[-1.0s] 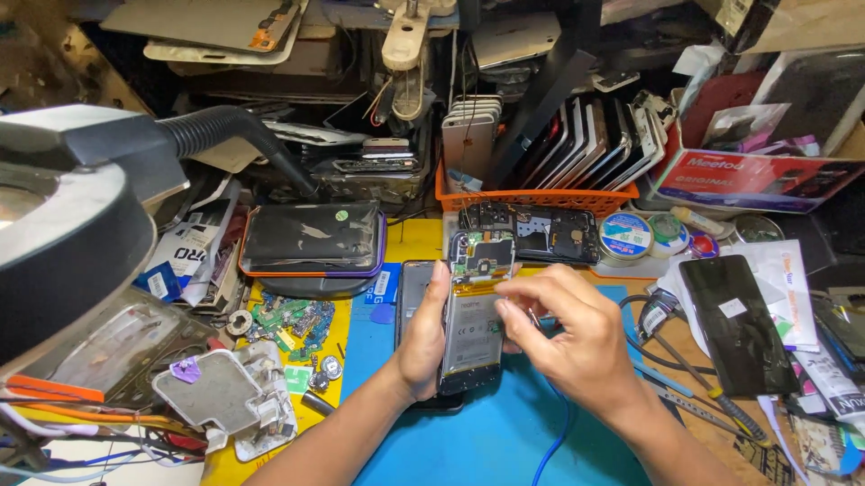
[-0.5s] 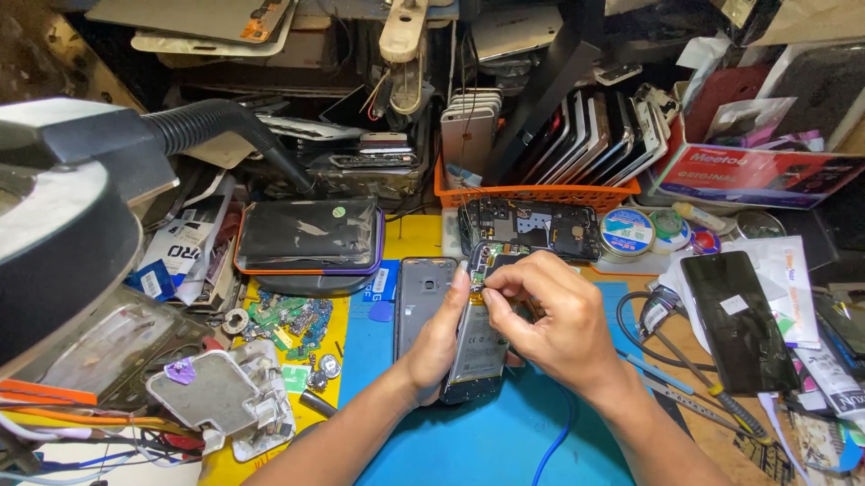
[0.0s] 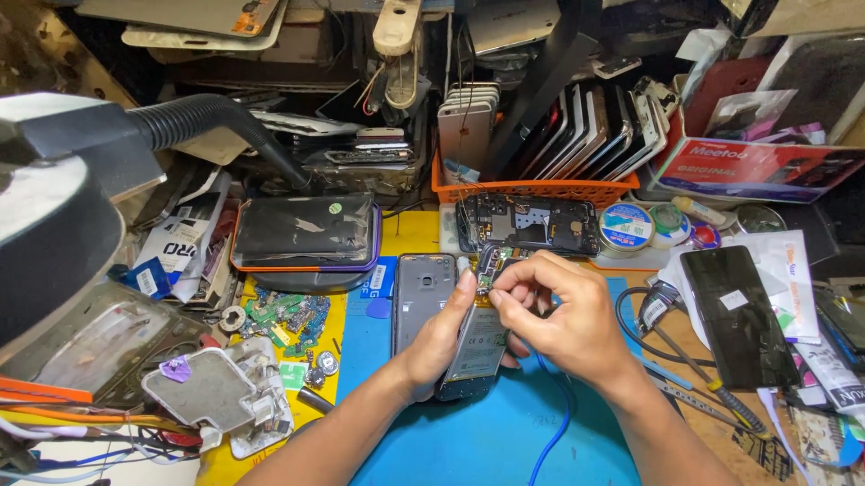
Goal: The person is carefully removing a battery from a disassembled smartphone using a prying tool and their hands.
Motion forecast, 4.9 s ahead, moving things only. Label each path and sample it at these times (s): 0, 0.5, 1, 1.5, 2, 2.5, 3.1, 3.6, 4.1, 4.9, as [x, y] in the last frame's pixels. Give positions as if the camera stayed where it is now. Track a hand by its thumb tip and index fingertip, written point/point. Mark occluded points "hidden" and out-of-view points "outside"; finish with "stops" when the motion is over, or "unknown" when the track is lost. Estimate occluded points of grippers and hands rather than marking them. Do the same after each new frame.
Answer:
opened smartphone with exposed circuit board: [480, 321] [480, 320] [476, 313] [477, 316] [479, 322] [470, 311] [478, 324] [477, 322] [466, 304] [427, 273]
gray phone battery with yellow top edge: [477, 339] [477, 340] [473, 330] [473, 335] [474, 342] [468, 329] [472, 344] [472, 342] [472, 337] [550, 261]
left hand: [471, 276]/[529, 292] [462, 270]/[526, 323] [450, 261]/[522, 314] [456, 276]/[517, 311] [465, 272]/[520, 323] [447, 263]/[512, 301] [464, 268]/[528, 318] [468, 261]/[528, 322] [445, 253]/[514, 280] [376, 229]/[465, 224]
right hand: [497, 296]/[499, 296] [505, 312]/[507, 298] [504, 292]/[502, 280] [502, 298]/[500, 286] [508, 307]/[510, 303] [495, 294]/[488, 282] [508, 305]/[505, 304] [510, 307]/[509, 309] [513, 314]/[509, 314] [565, 259]/[566, 235]

